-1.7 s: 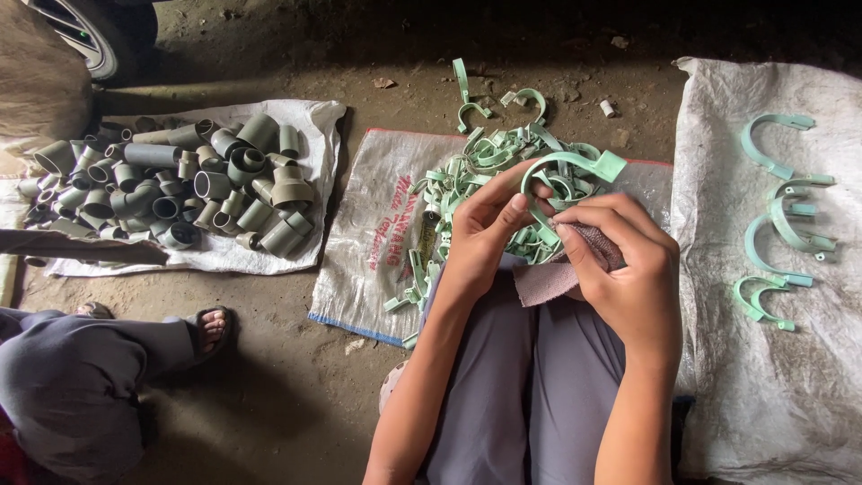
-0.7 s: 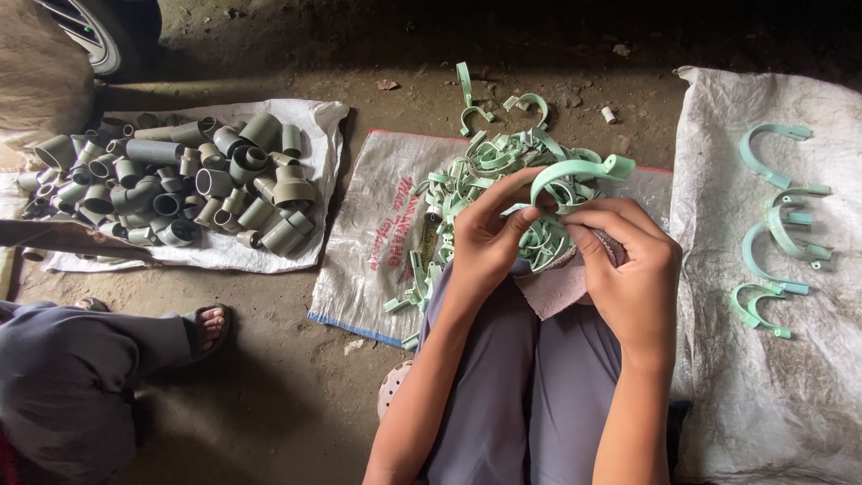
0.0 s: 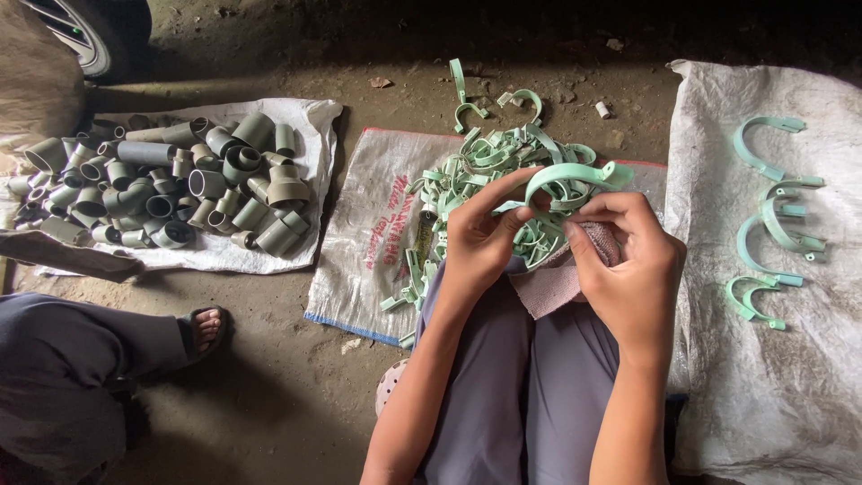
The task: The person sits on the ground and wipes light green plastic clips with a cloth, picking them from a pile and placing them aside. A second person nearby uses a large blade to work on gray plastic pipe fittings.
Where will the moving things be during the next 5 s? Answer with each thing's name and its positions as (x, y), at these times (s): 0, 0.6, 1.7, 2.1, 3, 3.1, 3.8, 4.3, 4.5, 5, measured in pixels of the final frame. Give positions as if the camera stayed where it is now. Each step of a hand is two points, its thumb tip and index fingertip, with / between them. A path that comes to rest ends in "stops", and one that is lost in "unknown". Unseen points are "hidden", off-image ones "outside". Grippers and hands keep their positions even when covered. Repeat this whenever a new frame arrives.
pink cloth: (563, 273) (560, 275) (621, 268) (787, 317) (618, 244) (593, 240) (495, 141) (610, 204) (622, 160) (621, 221)
light green curved plastic clip: (563, 171) (568, 174) (631, 172) outside (769, 306) stops
left hand: (532, 204)/(532, 162) (541, 209)/(541, 169) (545, 201)/(549, 150) (591, 241)/(613, 216) (581, 247)/(592, 206) (576, 260)/(581, 206) (507, 80)/(535, 81) (536, 222)/(540, 209) (570, 273)/(561, 244) (551, 242)/(549, 224)
right hand: (571, 222)/(585, 213) (570, 218)/(581, 219) (673, 199)/(686, 189) outside (649, 158)/(642, 155) (619, 144)/(614, 143) (523, 59)/(555, 99) (638, 193)/(636, 193) (648, 173)/(650, 175) (677, 216)/(676, 217)

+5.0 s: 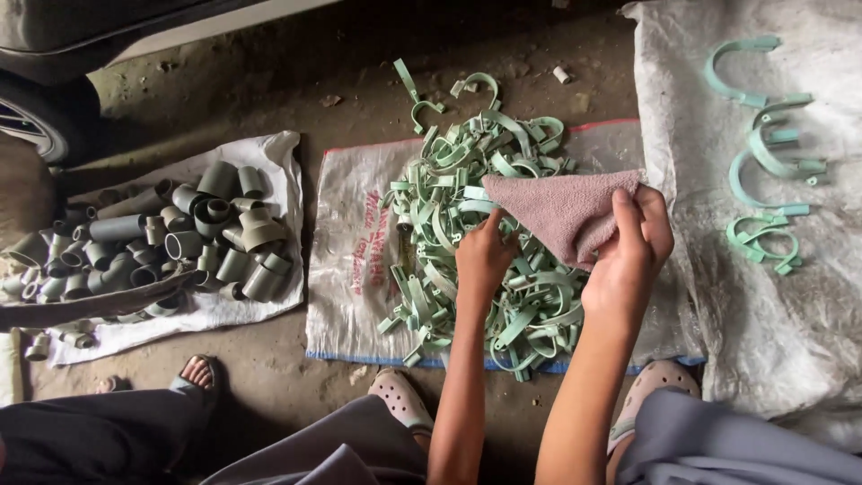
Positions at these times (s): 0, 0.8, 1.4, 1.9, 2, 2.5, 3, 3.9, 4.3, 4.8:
pink cloth: (566, 210) (512, 225) (519, 221) (514, 184) (515, 185) (536, 189) (598, 205) (480, 223) (461, 241) (453, 267)
blue-green curved plastic clip: hidden hidden hidden hidden hidden (491, 240) (466, 208) (438, 229) (428, 241) (417, 254)
left hand: (515, 236)/(508, 218) (425, 239)/(401, 214) (418, 222)/(408, 209) (500, 271)/(484, 206) (516, 278)/(492, 205) (484, 259)/(485, 210) (443, 252)/(436, 220) (421, 257)/(408, 225) (429, 259)/(417, 229) (423, 270)/(414, 239)
right hand: (622, 194)/(623, 194) (546, 211)/(552, 219) (526, 208)/(530, 212) (516, 163)/(516, 162) (523, 162)/(525, 167) (574, 167)/(575, 190) (648, 190)/(658, 200) (496, 226)/(496, 216) (468, 230)/(478, 206) (464, 240)/(446, 227)

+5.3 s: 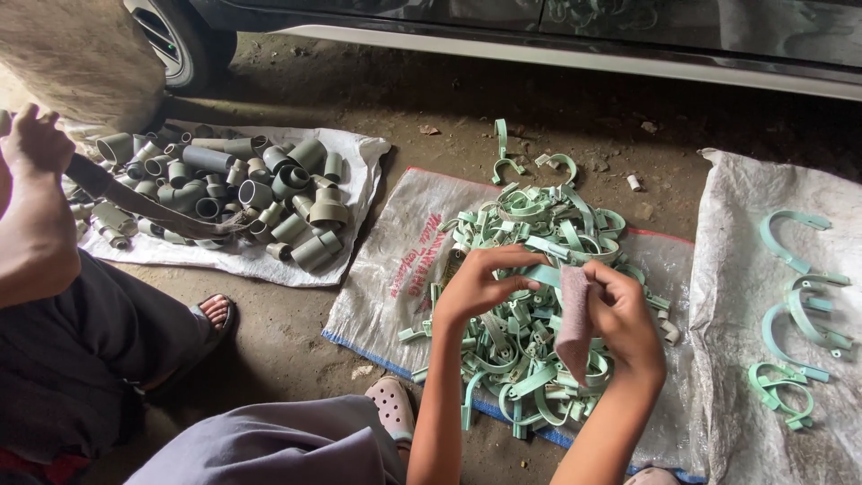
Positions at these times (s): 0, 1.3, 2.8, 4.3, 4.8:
pink cloth: (574, 317) (593, 271) (549, 317) (598, 280) (589, 246)
blue-green curved plastic clip: (543, 275) (550, 247) (557, 254) (568, 253) (558, 241)
left hand: (541, 286)/(549, 259) (551, 266)/(552, 238) (551, 250)/(571, 248) (549, 268)/(560, 242) (547, 257)/(552, 229)
right hand: (577, 280)/(566, 292) (593, 245)/(591, 238) (585, 278)/(534, 297) (627, 264)/(619, 254) (594, 247)/(598, 233)

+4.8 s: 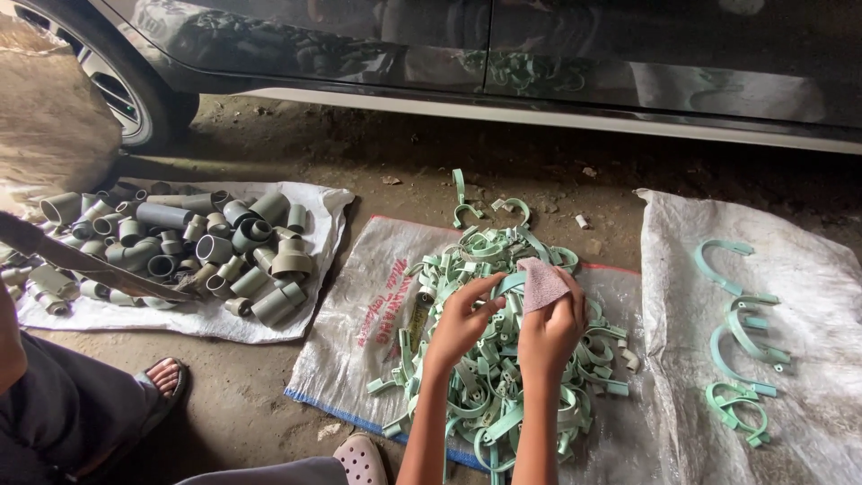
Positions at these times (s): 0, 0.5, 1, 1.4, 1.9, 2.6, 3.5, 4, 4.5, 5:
pink cloth: (541, 284) (541, 288) (537, 295) (517, 304) (518, 282) (603, 298) (537, 282) (524, 278) (609, 303) (576, 273)
blue-green curved plastic clip: (513, 282) (516, 292) (514, 293) (501, 288) (490, 278) (505, 277) (500, 285) (501, 298) (512, 292) (500, 256)
left hand: (505, 297)/(508, 271) (516, 310)/(518, 281) (512, 310)/(518, 285) (493, 305)/(503, 282) (482, 295)/(491, 270) (468, 284)/(479, 266) (467, 294)/(478, 270) (485, 299)/(506, 279) (468, 291)/(479, 273) (471, 283)/(470, 258)
right hand: (545, 284)/(548, 271) (537, 296)/(544, 273) (531, 301)/(543, 271) (531, 302)/(526, 290) (527, 302)/(525, 257) (611, 291)/(617, 263) (556, 284)/(548, 280) (543, 277)/(533, 273) (625, 291)/(631, 281) (599, 314)/(591, 291)

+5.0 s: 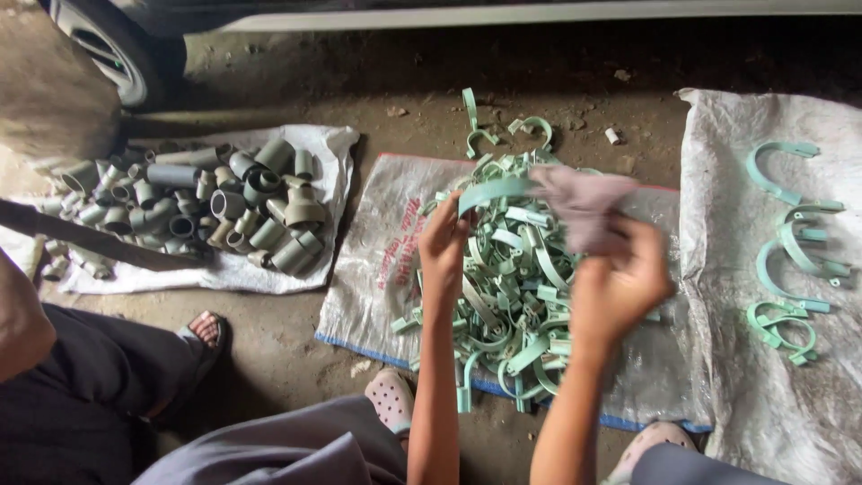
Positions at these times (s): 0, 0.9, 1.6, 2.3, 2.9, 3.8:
pink cloth: (585, 205) (736, 229) (557, 194) (669, 222) (657, 227) (564, 215)
blue-green curved plastic clip: (498, 190) (496, 181) (518, 184) (504, 183) (504, 184) (519, 195)
left hand: (466, 224)/(466, 195) (470, 219)/(460, 188) (492, 219)/(490, 186) (473, 223)/(466, 187) (466, 221)/(463, 194) (490, 233)/(493, 196)
right hand: (612, 251)/(603, 224) (600, 240)/(614, 230) (570, 242)/(562, 245) (697, 240)/(698, 223) (677, 248)/(681, 230) (576, 248)/(562, 228)

